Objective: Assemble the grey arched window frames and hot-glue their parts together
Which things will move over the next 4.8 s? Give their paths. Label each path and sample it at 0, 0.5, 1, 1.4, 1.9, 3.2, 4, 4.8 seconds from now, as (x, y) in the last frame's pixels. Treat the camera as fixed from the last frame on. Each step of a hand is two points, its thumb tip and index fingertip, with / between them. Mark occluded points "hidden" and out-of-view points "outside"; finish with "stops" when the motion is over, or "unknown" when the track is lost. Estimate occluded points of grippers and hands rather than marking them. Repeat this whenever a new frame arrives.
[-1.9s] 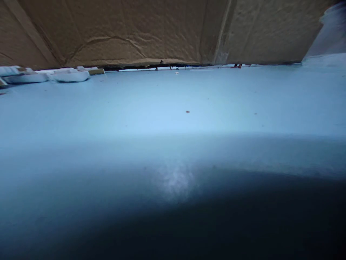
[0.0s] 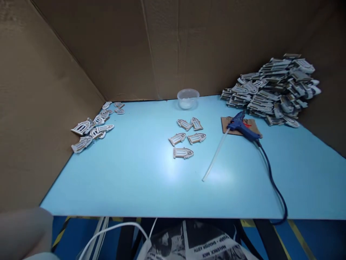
grey arched window frame: (177, 139) (177, 139) (177, 139) (177, 139) (177, 139) (181, 146) (183, 147) (185, 146)

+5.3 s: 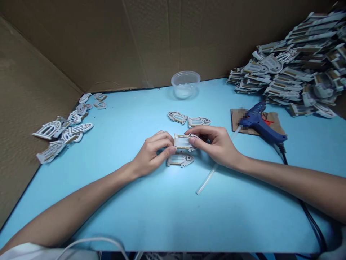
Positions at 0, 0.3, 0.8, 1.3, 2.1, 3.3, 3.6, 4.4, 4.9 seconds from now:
grey arched window frame: (185, 142) (186, 143) (186, 146) (186, 147) (185, 151) (180, 145) (178, 146) (179, 147) (181, 151)
left hand: (175, 148)/(173, 154) (164, 134)/(165, 145) (169, 137)/(176, 140) (173, 140)/(176, 141) (175, 140)/(170, 146) (178, 153)/(178, 139) (176, 153)/(176, 139) (177, 154)/(179, 142) (179, 158)/(184, 147)
right hand: (189, 138)/(185, 137) (189, 138)/(185, 137) (188, 141)/(184, 140) (188, 143)/(184, 142) (187, 145)/(181, 146) (191, 139)/(184, 136) (191, 142)/(177, 143) (188, 142)/(187, 144) (185, 146)/(185, 143)

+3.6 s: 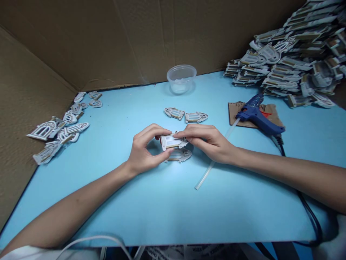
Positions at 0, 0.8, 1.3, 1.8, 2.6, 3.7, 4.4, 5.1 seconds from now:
grey arched window frame: (175, 142) (176, 143) (178, 147) (178, 144) (180, 148) (181, 149) (176, 143) (175, 141)
left hand: (173, 149)/(172, 135) (174, 150)/(175, 137) (176, 153)/(181, 143) (176, 152)/(176, 139) (179, 155)/(179, 143) (179, 155)/(180, 144) (175, 151)/(175, 137) (172, 149)/(175, 137)
right hand: (188, 138)/(173, 139) (184, 138)/(183, 139) (182, 142)/(182, 139) (185, 132)/(183, 137) (184, 144)/(184, 146) (183, 143)/(183, 146) (186, 134)/(187, 139) (184, 136)/(192, 139)

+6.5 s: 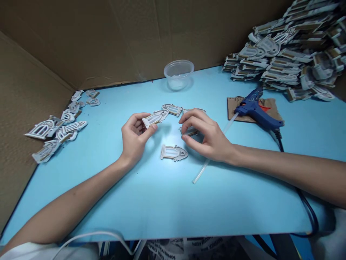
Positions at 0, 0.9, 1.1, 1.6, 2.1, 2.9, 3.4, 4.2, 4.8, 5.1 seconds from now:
grey arched window frame: (155, 118) (175, 144) stops
grey arched window frame: (172, 110) (172, 110) (172, 110) (172, 110) (167, 110) (161, 132) (160, 133) (162, 135) stops
left hand: (158, 126)/(151, 117) (171, 148)/(171, 141) (170, 147)/(170, 139) (168, 135)/(167, 132) (158, 125)/(158, 121) (170, 151)/(162, 126) (167, 146)/(161, 126) (168, 147)/(164, 128) (165, 146)/(163, 128) (163, 145)/(162, 128)
right hand: (186, 135)/(186, 135) (206, 110)/(206, 107) (203, 109)/(197, 106) (195, 114)/(189, 108) (169, 113)/(165, 101) (168, 123)/(165, 120) (180, 138)/(165, 127) (175, 149)/(158, 135) (176, 152)/(163, 136) (178, 154)/(165, 138)

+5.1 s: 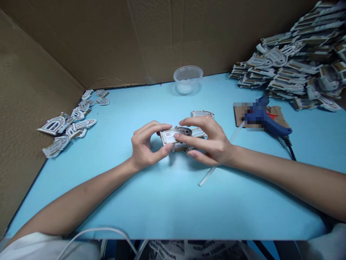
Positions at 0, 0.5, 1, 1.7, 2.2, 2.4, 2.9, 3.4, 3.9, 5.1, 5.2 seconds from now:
right hand: (189, 155)/(177, 139) (186, 157)/(172, 139) (186, 153)/(173, 136) (187, 150)/(173, 132) (191, 122)/(183, 120) (194, 131)/(185, 132) (186, 146)/(176, 135) (192, 131)/(182, 123) (183, 148)/(169, 134) (189, 131)/(179, 120) (189, 141)/(182, 139)

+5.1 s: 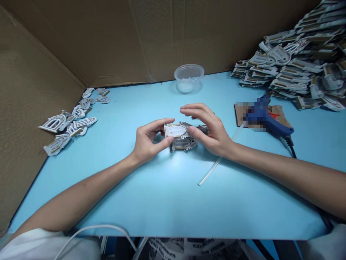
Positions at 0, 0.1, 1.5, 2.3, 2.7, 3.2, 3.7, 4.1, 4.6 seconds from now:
grey arched window frame: (178, 131) (177, 132) (174, 127) (178, 129) (174, 126) (172, 124) (176, 127) (176, 128) (174, 125)
left hand: (174, 139)/(175, 121) (174, 137)/(175, 121) (175, 131)/(171, 118) (175, 134)/(174, 120) (172, 128)/(170, 117) (170, 124)/(168, 116) (179, 138)/(174, 122) (178, 134)/(174, 120) (176, 131)/(172, 119)
right hand: (189, 130)/(178, 118) (189, 140)/(182, 138) (164, 171)/(172, 175) (168, 157)/(175, 166) (168, 176)/(166, 182) (172, 225)/(174, 226) (163, 153)/(175, 161) (166, 185)/(174, 188) (168, 228)/(180, 225)

